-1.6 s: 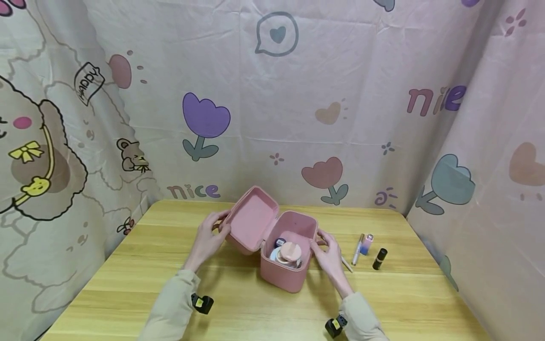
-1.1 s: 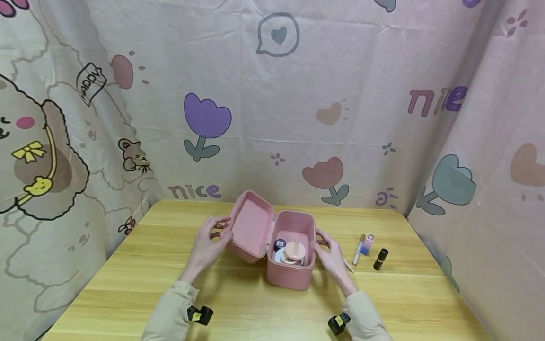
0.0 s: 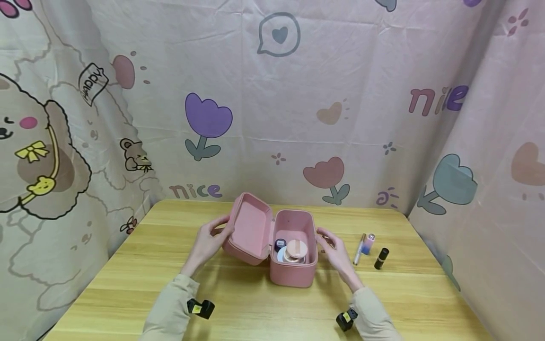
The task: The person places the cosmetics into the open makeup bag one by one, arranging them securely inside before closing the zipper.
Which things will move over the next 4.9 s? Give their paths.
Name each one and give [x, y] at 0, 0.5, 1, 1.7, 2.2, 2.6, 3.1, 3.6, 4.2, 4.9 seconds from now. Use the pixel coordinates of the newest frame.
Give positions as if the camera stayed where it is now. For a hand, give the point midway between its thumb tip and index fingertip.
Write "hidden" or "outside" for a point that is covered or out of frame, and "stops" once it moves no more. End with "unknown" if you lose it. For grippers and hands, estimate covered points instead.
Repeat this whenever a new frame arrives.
slim white makeup brush: [344, 257] [344, 257] [344, 257] [336, 248] [335, 248] [337, 248] [337, 239] [332, 225] [317, 217] [299, 219]
right hand: [314, 234] [335, 236] [335, 245] [331, 249] [331, 251] [330, 247] [330, 236] [323, 221] [307, 212] [290, 216]

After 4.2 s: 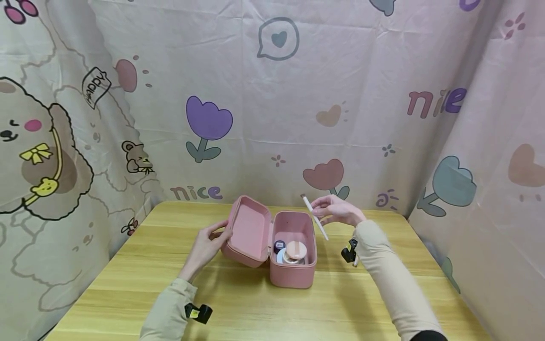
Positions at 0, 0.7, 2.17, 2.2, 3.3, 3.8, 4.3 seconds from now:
slim white makeup brush: [315, 218] [298, 221] [287, 241] stops
white and gold cosmetic pen: [356, 261] [356, 261] [356, 261] [356, 261] [356, 261] [353, 245] [348, 246]
right hand: [306, 213] [289, 218] [306, 218] [307, 218] [339, 253] [337, 260] [339, 266]

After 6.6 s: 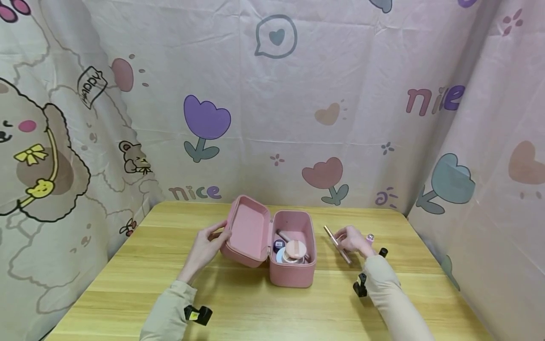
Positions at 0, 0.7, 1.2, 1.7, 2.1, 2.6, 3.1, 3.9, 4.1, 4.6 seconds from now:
white and gold cosmetic pen: [337, 244] [335, 227] [319, 214] [301, 219] [300, 222] [288, 238] stops
right hand: [333, 247] [329, 230] [312, 216] [294, 221] [293, 223] [292, 220] [301, 216] [333, 228] [341, 229] [352, 231]

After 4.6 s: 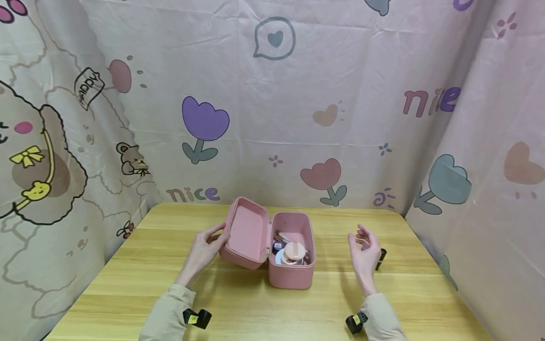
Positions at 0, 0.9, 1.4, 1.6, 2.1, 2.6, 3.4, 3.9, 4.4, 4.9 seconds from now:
black lipstick: [381, 259] [379, 259] [380, 256] [379, 251] [371, 237] [348, 227] [322, 212] [309, 211] [300, 215] [295, 222]
right hand: [351, 232] [376, 257] [378, 255] [377, 250] [370, 234] [346, 223] [319, 209] [305, 207] [294, 211] [291, 216]

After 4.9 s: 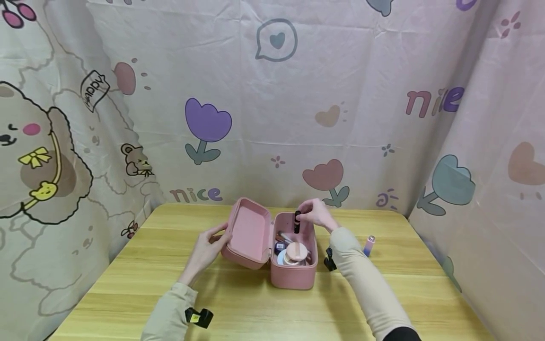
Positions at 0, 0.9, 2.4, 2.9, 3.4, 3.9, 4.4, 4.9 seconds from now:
right hand: [293, 217] [291, 223] [344, 227] [372, 230] [371, 236] [368, 241] stops

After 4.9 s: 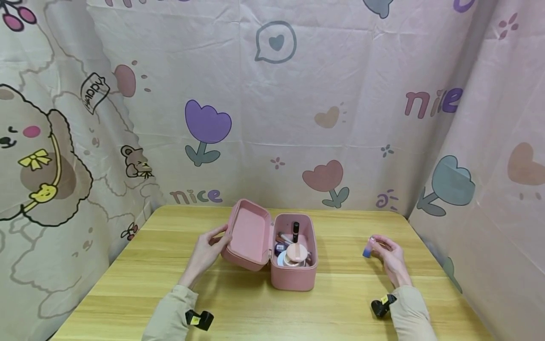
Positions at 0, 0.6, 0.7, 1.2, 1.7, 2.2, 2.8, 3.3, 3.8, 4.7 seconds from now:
pink and blue cosmetic bottle: [369, 247] [366, 242] [365, 238] [358, 226] [343, 214] [321, 209] [307, 216] [304, 227] [304, 236] [304, 237]
right hand: [369, 241] [365, 234] [364, 231] [356, 219] [339, 208] [319, 201] [304, 209] [299, 221] [300, 231] [299, 224]

